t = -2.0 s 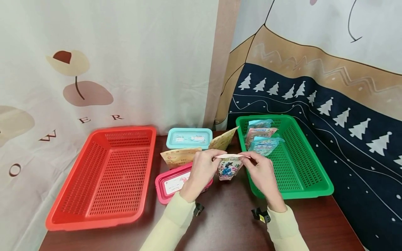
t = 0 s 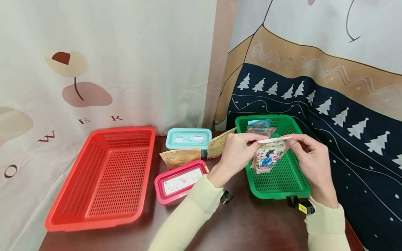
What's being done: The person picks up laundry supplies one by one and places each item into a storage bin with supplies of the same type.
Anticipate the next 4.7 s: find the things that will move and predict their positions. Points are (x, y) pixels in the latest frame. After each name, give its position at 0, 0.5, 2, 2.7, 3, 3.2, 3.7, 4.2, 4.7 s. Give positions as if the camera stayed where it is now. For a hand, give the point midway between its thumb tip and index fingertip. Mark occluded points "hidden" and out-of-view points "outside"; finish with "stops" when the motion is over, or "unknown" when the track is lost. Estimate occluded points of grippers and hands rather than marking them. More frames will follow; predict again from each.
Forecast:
pink floral laundry pouch: (269, 155) (272, 155) (264, 158) stops
left hand: (261, 140) (264, 143) (255, 147) (256, 150) (255, 152) (253, 152) (241, 154) (209, 152) (172, 150)
right hand: (282, 138) (283, 141) (272, 147) (272, 148) (275, 146) (276, 147) (268, 149) (256, 149) (229, 151)

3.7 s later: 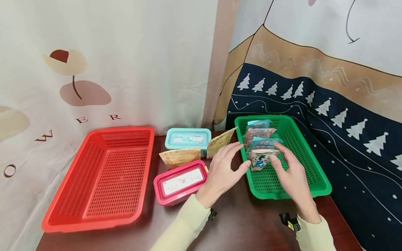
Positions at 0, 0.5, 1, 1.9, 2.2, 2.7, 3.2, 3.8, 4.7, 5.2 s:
yellow laundry pouch: (180, 158) (180, 158) (180, 158) (180, 158) (180, 158) (180, 157) (181, 157) (183, 155) (190, 152) (206, 157)
left hand: (241, 154) (209, 152) (172, 150) (160, 151) (162, 151) (164, 156) (164, 156) (165, 151) (171, 143) (188, 149)
right hand: (268, 150) (256, 149) (229, 152) (193, 151) (190, 151) (188, 153) (188, 152) (190, 147) (201, 139) (220, 143)

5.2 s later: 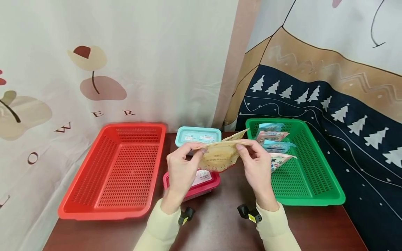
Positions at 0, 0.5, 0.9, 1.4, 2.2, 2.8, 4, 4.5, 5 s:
yellow laundry pouch: (219, 155) (240, 157) (262, 158) (285, 161) (293, 167) (289, 170) (288, 173) (285, 173) (282, 174)
left hand: (200, 147) (223, 148) (244, 149) (267, 152) (277, 158) (273, 164) (274, 171) (272, 170) (256, 163)
right hand: (232, 143) (256, 145) (278, 145) (302, 149) (309, 158) (301, 162) (299, 164) (302, 162) (309, 157)

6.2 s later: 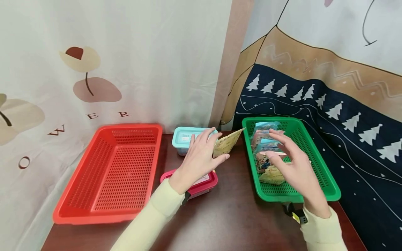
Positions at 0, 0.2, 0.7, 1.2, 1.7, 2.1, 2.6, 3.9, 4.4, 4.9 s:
yellow laundry pouch: (227, 143) (227, 143) (227, 143) (227, 143) (229, 142) (227, 143) (228, 148) (236, 144) (244, 144) (256, 149)
left hand: (220, 145) (218, 143) (218, 135) (221, 134) (220, 139) (220, 141) (220, 138) (219, 127) (223, 127) (235, 133)
right hand: (263, 143) (258, 141) (249, 125) (241, 121) (231, 130) (232, 137) (234, 135) (241, 131) (249, 130) (264, 137)

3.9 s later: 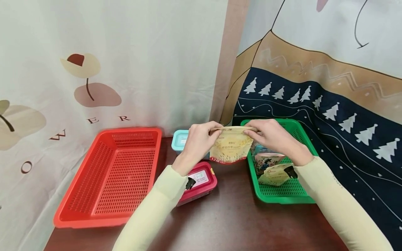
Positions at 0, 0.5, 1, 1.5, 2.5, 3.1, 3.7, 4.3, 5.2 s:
yellow laundry pouch: (231, 145) (237, 145) (248, 151) (264, 160) (292, 173) (296, 175) (290, 177) (284, 180) (281, 183)
left hand: (217, 129) (221, 129) (233, 135) (250, 146) (284, 162) (288, 165) (281, 169) (273, 171) (271, 174)
right hand: (239, 133) (247, 132) (261, 138) (278, 148) (310, 163) (313, 166) (304, 169) (296, 174) (294, 174)

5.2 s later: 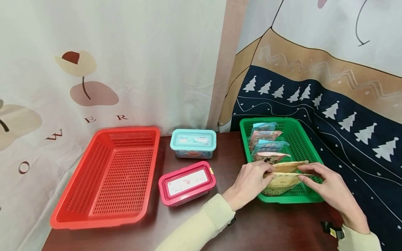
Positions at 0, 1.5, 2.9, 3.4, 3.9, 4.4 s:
pink lidded laundry pod box: (187, 183) (187, 183) (190, 181) (195, 180) (199, 179) (199, 179)
left hand: (270, 174) (197, 164) (182, 175) (186, 172) (192, 170) (174, 171)
right hand: (294, 174) (257, 168) (202, 166) (208, 167) (217, 166) (218, 166)

